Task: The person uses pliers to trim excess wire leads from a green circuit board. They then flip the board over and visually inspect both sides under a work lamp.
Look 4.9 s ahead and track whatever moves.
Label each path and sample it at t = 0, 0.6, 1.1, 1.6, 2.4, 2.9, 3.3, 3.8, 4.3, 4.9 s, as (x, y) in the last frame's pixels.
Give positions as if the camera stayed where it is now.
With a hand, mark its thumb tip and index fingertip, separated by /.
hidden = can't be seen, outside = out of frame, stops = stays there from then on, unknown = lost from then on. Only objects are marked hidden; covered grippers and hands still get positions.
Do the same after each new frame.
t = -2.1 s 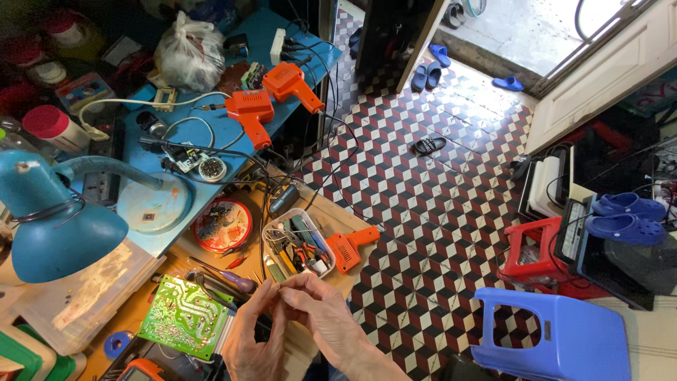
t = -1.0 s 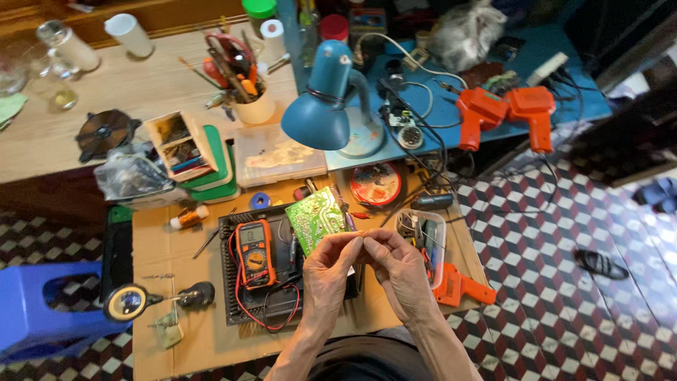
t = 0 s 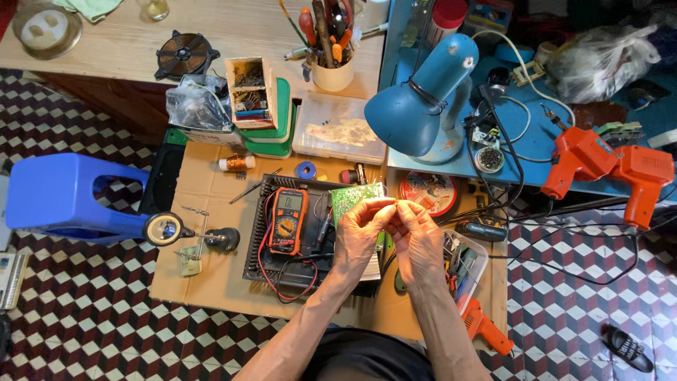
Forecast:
red and black needle-nose pliers: hidden hidden hidden hidden hidden hidden hidden (452, 297) (412, 219) (401, 206)
tiny electronic component with wire leads: (397, 202) (399, 176) (399, 175) (398, 170) (398, 170) (379, 169) (358, 166) (374, 163) (386, 158) (391, 158)
left hand: (392, 210)/(395, 201) (392, 179)/(396, 173) (393, 178)/(395, 173) (392, 168)/(400, 169) (390, 166)/(396, 166) (374, 172)/(380, 170) (352, 166)/(356, 164) (363, 168)/(373, 165) (374, 162)/(384, 161) (379, 157)/(390, 157)
right hand: (407, 208)/(401, 203) (407, 187)/(401, 183) (408, 184)/(403, 180) (408, 179)/(402, 176) (408, 180)/(401, 175) (442, 198)/(429, 199) (447, 270)/(460, 274) (456, 268)/(460, 273) (407, 222)/(396, 225) (400, 209)/(386, 215)

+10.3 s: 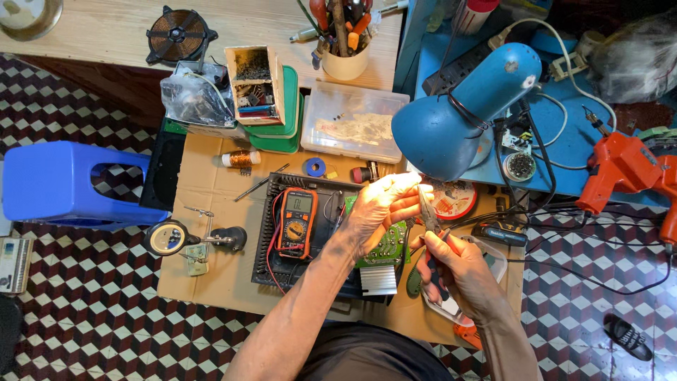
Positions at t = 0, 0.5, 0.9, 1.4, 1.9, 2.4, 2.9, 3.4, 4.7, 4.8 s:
red and black needle-nose pliers: (433, 232) (429, 232) (427, 231) (429, 232) (425, 230) (424, 228) stops
tiny electronic component with wire leads: (419, 182) (416, 182) (414, 179) (414, 182) (411, 183) (412, 180) (404, 177) stops
left hand: (405, 181)/(416, 180) (402, 183)/(414, 180) (399, 181)/(413, 178) (401, 182)/(416, 180) (399, 183)/(412, 181) (397, 180)/(409, 178) (390, 176)/(402, 175) (389, 176)/(399, 174) (392, 178)/(403, 179) (392, 178)/(404, 179)
right hand: (433, 236)/(416, 248) (429, 237)/(408, 244) (430, 236)/(406, 244) (431, 238)/(409, 249) (426, 238)/(407, 247) (424, 237)/(404, 242) (420, 235)/(402, 238) (420, 232)/(400, 236) (424, 232)/(406, 246) (424, 232)/(407, 246)

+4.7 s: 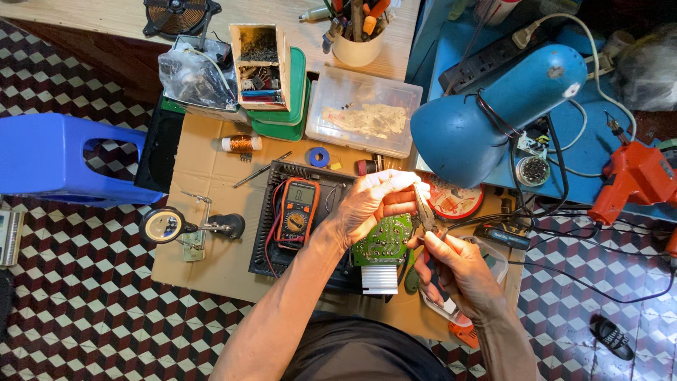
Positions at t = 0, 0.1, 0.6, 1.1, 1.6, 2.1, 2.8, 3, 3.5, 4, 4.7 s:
red and black needle-nose pliers: (429, 230) (429, 230) (426, 233) (427, 238) (425, 239) (431, 244) (435, 235) (434, 236) (427, 234) (430, 231) (431, 230)
right hand: (433, 235)/(414, 248) (434, 236)/(414, 249) (431, 238)/(410, 252) (433, 242)/(411, 256) (434, 246)/(411, 260) (448, 251)/(413, 256) (436, 243)/(415, 244) (434, 242)/(412, 247) stops

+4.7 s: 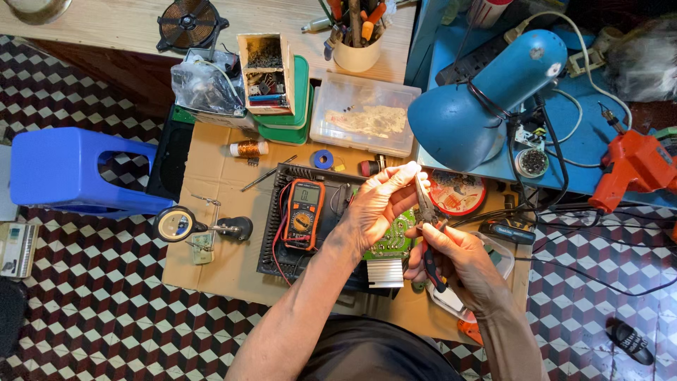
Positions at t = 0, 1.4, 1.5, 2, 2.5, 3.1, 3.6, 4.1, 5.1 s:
green circuit board with heatsink: (391, 235) (391, 235) (391, 235) (391, 235) (391, 235) (391, 235) (391, 235) (391, 235) (378, 219)
red and black needle-nose pliers: (428, 221) (436, 223) (435, 225) (435, 241) (467, 273) (463, 279) stops
tiny electronic component with wire leads: (416, 169) (421, 170) (420, 171) (418, 178) (415, 180) (402, 205) (359, 222) (357, 221) hidden
left hand: (406, 171)/(412, 168) (409, 169)/(418, 166) (403, 167)/(416, 168) (405, 178)/(415, 176) (399, 184)/(413, 180) (390, 211)/(403, 204) (348, 227)/(358, 220) (350, 224)/(359, 219) (364, 222)/(364, 210)
right hand: (432, 228)/(413, 237) (437, 226)/(418, 240) (437, 228)/(419, 240) (438, 246)/(418, 250) (458, 282)/(478, 268) (460, 281)/(469, 265) (438, 290)/(438, 281) (420, 250)/(420, 248) (409, 244)/(414, 242)

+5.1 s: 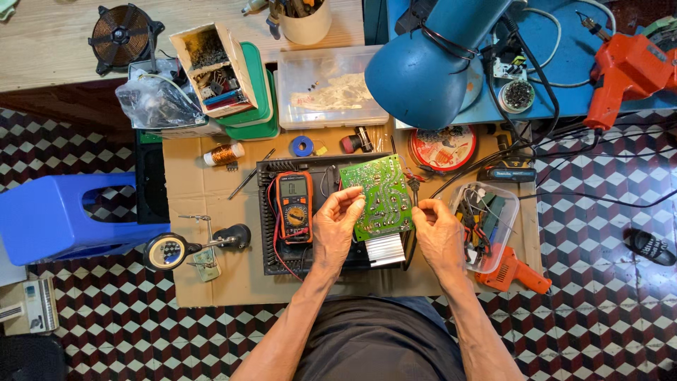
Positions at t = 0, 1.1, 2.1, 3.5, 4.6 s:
green circuit board with heatsink: (377, 197) (375, 196) (367, 200) (402, 195) (400, 185)
left hand: (364, 200)/(362, 187) (368, 201)/(362, 184) (352, 203)/(344, 188) (373, 190)/(368, 179) (374, 183)/(366, 164)
right hand: (415, 209)/(420, 205) (412, 205)/(418, 202) (418, 198)/(422, 194) (428, 213)/(425, 196) (441, 204)/(430, 195)

